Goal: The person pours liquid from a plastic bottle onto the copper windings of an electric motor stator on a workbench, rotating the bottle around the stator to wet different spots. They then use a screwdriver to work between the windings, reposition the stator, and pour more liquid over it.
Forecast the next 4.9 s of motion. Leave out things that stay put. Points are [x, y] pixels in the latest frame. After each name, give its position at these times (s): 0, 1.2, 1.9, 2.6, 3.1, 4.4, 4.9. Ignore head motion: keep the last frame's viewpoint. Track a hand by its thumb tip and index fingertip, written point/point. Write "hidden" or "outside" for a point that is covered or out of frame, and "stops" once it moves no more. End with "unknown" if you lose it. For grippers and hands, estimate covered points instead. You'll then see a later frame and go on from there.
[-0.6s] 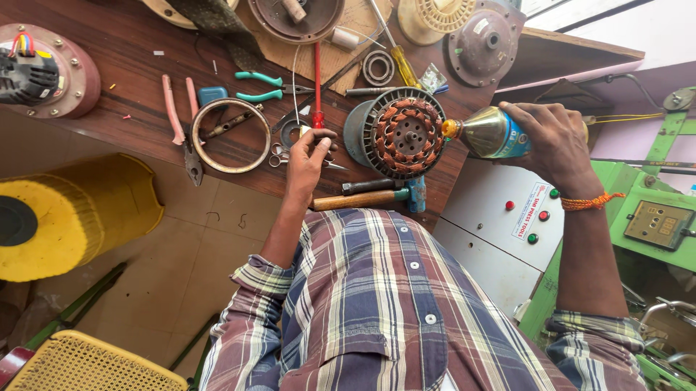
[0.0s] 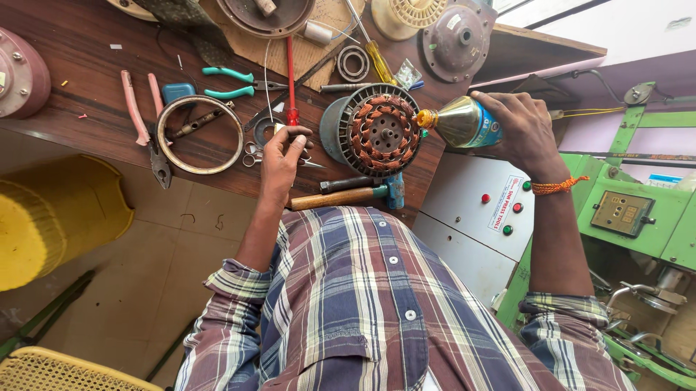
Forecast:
plastic bottle of amber liquid with blue label: [478, 122] [491, 139] [480, 114] [480, 106] [475, 95] [479, 116] [476, 107]
left hand: [303, 137]/[309, 132] [304, 147]/[321, 154] [292, 139]/[303, 142] [261, 138]/[281, 140] [244, 138]/[272, 140] [289, 139]/[299, 143] [282, 141]/[291, 143]
right hand: [469, 155]/[474, 92] [470, 172]/[499, 113] [470, 139]/[471, 94] [473, 127]/[470, 91] [471, 114]/[464, 79] [468, 145]/[469, 90] [470, 136]/[465, 82]

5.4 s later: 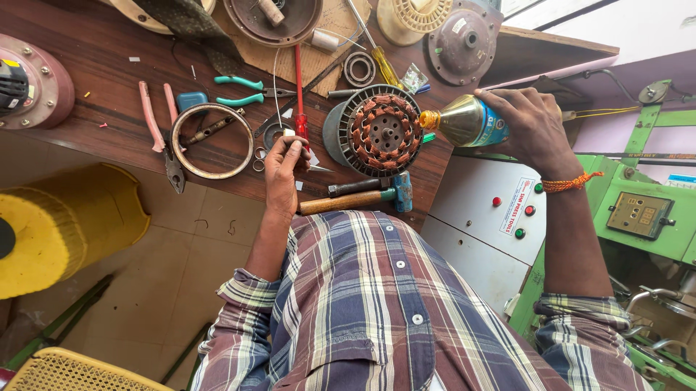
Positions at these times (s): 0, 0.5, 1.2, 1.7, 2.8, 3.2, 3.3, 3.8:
plastic bottle of amber liquid with blue label: [486, 119] [484, 121] [485, 133] [488, 134] [483, 114] [479, 133] [475, 144] [488, 148]
left hand: [297, 143]/[304, 144] [294, 145]/[302, 147] [295, 145]/[302, 147] [299, 144]/[307, 146] [292, 142]/[301, 145] [309, 98]/[326, 108] [323, 87]/[334, 97] [329, 120]/[337, 125]
right hand: [477, 152]/[476, 92] [478, 155]/[472, 94] [477, 167]/[472, 105] [477, 167]/[477, 108] [478, 143]/[471, 88] [470, 167]/[469, 106] [466, 176]/[468, 116] [471, 180]/[493, 118]

